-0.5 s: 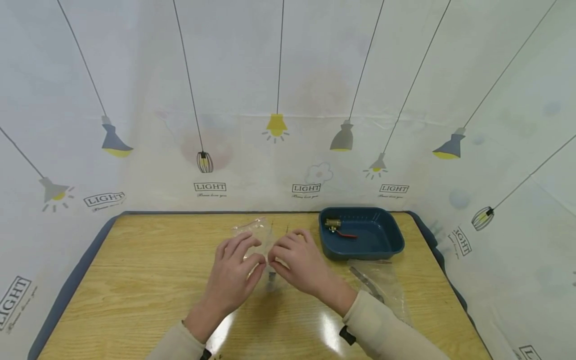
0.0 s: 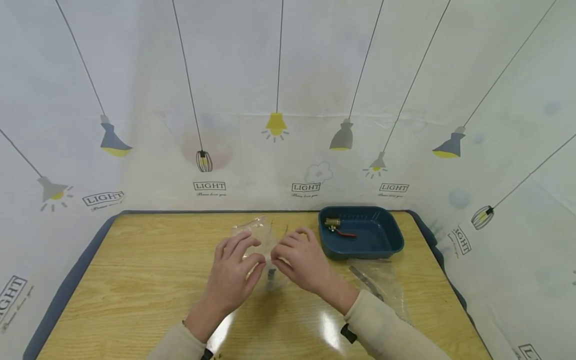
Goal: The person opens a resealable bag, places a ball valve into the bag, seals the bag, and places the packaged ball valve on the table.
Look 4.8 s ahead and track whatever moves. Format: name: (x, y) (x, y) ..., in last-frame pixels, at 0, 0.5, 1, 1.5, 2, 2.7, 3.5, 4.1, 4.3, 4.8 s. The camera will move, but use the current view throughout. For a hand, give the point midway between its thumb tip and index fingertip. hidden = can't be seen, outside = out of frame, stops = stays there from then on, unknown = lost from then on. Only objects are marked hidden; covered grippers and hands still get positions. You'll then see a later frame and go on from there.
right hand: (275, 256) (277, 256) (282, 255) (286, 254) (288, 255) (293, 256) (296, 256) stops

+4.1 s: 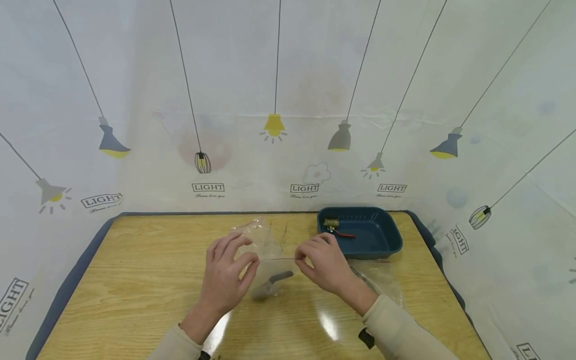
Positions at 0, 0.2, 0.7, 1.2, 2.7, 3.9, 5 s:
right hand: (297, 257) (297, 258) (299, 257) (302, 257) (267, 261) (298, 257) (305, 257)

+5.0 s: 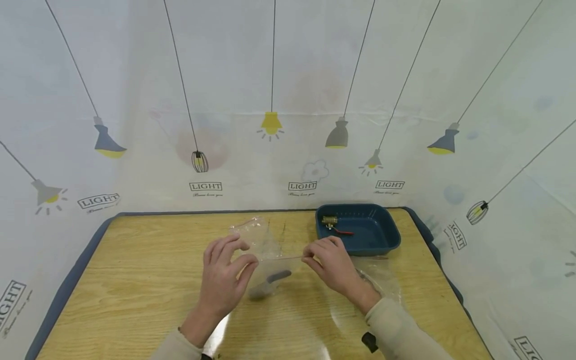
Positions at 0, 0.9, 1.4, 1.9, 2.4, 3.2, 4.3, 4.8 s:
clear zip bag with blue-handled ball valve: (274, 277) (269, 278) (268, 276) (268, 274) (269, 274) (292, 290) (308, 292) (308, 292)
left hand: (259, 259) (251, 257) (248, 256) (240, 255) (238, 257) (237, 262) (236, 274) (236, 275)
right hand: (303, 255) (285, 267) (285, 265) (288, 261) (290, 262) (314, 271) (330, 272) (330, 269)

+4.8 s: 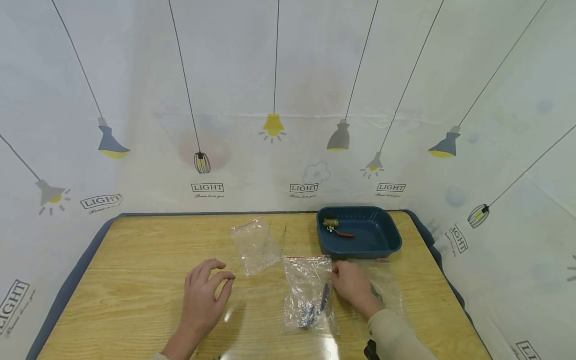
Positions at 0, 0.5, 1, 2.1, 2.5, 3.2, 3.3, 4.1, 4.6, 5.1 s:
empty clear zip bag: (256, 247) (256, 247) (256, 247) (257, 246) (256, 251) (256, 253) (256, 253) (257, 253) (258, 253) (268, 267)
left hand: (237, 276) (237, 272) (240, 258) (255, 243) (250, 242) (232, 241) (231, 243) (235, 244) (241, 236) (258, 238)
right hand: (331, 271) (334, 268) (312, 261) (285, 269) (284, 271) (286, 271) (286, 271) (287, 270) (291, 261) (289, 243)

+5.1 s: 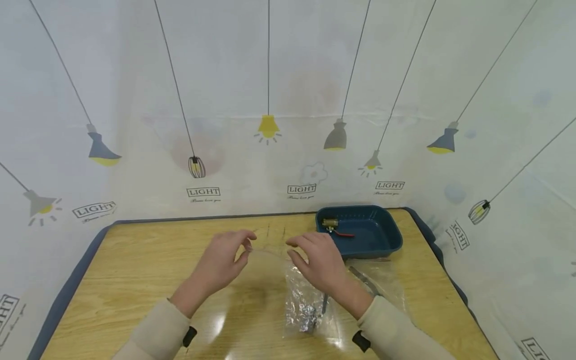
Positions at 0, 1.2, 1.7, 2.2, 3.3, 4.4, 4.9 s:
left hand: (255, 242) (271, 249) (270, 257) (269, 256) (270, 259) stops
right hand: (287, 246) (272, 263) (274, 260) (269, 264) (274, 260) (276, 261) (280, 257)

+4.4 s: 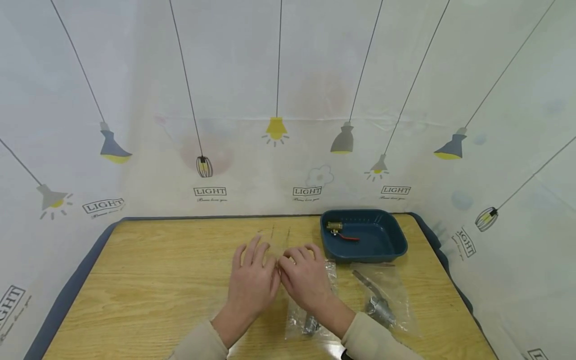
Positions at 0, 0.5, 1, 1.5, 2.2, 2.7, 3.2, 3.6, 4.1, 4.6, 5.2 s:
empty clear zip bag: (277, 278) (279, 278) (281, 279) (281, 279) (281, 279) (281, 275) (281, 273) (280, 272) (279, 270) (276, 267) (273, 265)
left hand: (275, 262) (274, 263) (278, 263) (276, 261) (276, 262) (273, 262) (269, 260) (263, 257) (264, 255) (272, 260) (270, 263)
right hand: (281, 261) (285, 257) (284, 259) (284, 260) (285, 259) (290, 258) (295, 259) (300, 260) (296, 263) (291, 264) (287, 263)

